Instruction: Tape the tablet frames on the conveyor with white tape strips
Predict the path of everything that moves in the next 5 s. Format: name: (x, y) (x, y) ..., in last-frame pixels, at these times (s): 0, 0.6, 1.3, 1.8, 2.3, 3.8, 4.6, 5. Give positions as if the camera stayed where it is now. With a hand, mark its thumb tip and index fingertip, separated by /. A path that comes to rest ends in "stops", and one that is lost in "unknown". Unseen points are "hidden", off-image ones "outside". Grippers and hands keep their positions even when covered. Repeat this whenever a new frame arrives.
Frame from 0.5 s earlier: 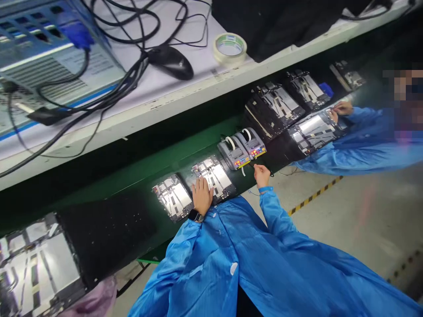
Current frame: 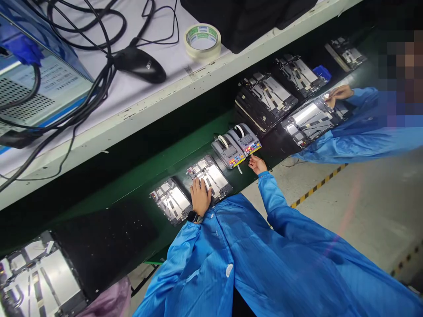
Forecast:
short white tape strip: (252, 157) (253, 155) (254, 156) (234, 172) (212, 186) hidden hidden hidden
left hand: (210, 188)/(204, 179) (210, 189)/(203, 179) (210, 189)/(204, 178) (230, 176)/(228, 170) (207, 182)/(212, 183) (187, 247)/(183, 258) (237, 130)/(233, 129) (242, 126)/(239, 126)
right hand: (250, 154)/(252, 156) (254, 156)/(257, 156) (252, 153)/(257, 154) (237, 173)/(245, 165) (216, 185)/(218, 186) (259, 155)/(261, 156) (249, 135)/(250, 137) (261, 147)/(259, 148)

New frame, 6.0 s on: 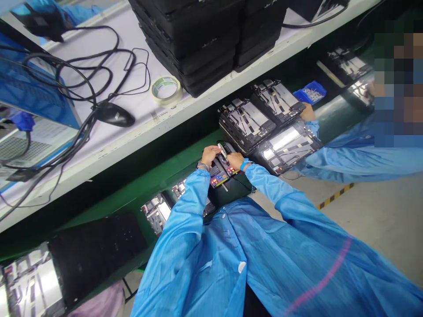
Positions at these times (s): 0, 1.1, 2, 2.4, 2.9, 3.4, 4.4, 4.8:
full roll of white tape: (166, 91) (166, 91) (166, 91) (166, 91) (166, 91) (166, 91) (164, 89) (143, 165)
thin, nearly empty tape roll: (221, 149) (217, 142) (194, 186) (163, 290) hidden hidden hidden hidden
left hand: (223, 149)/(220, 149) (218, 140)/(216, 141) (202, 192)/(195, 185) (153, 291)/(153, 294) (159, 255)/(161, 263) (198, 247)/(200, 250) (173, 93)/(171, 95) (119, 194)/(145, 183)
right hand: (230, 163)/(229, 162) (224, 151)/(225, 152) (195, 192)/(199, 192) (186, 226)/(187, 222) (226, 195)/(230, 192) (243, 176)/(245, 177) (209, 151)/(212, 152) (183, 162)/(181, 130)

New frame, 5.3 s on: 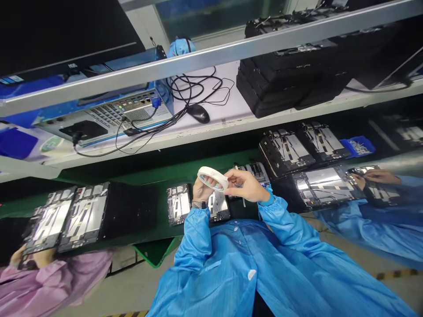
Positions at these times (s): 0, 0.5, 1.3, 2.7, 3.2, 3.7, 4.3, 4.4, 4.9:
full roll of white tape: (213, 180) (227, 180) (230, 174) (228, 169) (229, 169) (230, 168) stops
left hand: (202, 175)/(209, 179) (220, 171)/(229, 177) (230, 172)/(231, 184) (236, 175)/(234, 181) (236, 174)/(236, 177) (238, 173)/(239, 176) stops
right hand: (225, 195)/(223, 183) (229, 196)/(229, 190) (235, 185)/(233, 184) (239, 178)/(236, 184) (238, 180)/(237, 183) stops

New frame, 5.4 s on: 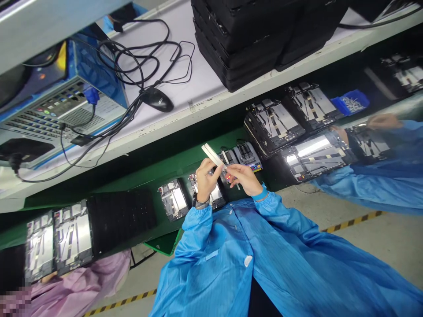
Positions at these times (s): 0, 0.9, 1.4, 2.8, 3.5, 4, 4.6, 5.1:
full roll of white tape: (212, 156) (226, 157) (234, 160) (245, 147) stops
left hand: (223, 165)/(224, 162) (230, 160)/(231, 159) (232, 151)/(235, 156) (249, 141)/(244, 145) (248, 148)/(243, 140) (247, 149)/(243, 139) (249, 151)/(244, 140) (248, 154)/(244, 139)
right hand: (226, 169)/(225, 169) (232, 167)/(233, 170) (237, 169)/(236, 171) (246, 154)/(248, 155) (247, 156)/(247, 157) (247, 156)/(247, 157) (246, 157)/(248, 157) (247, 159)/(248, 161)

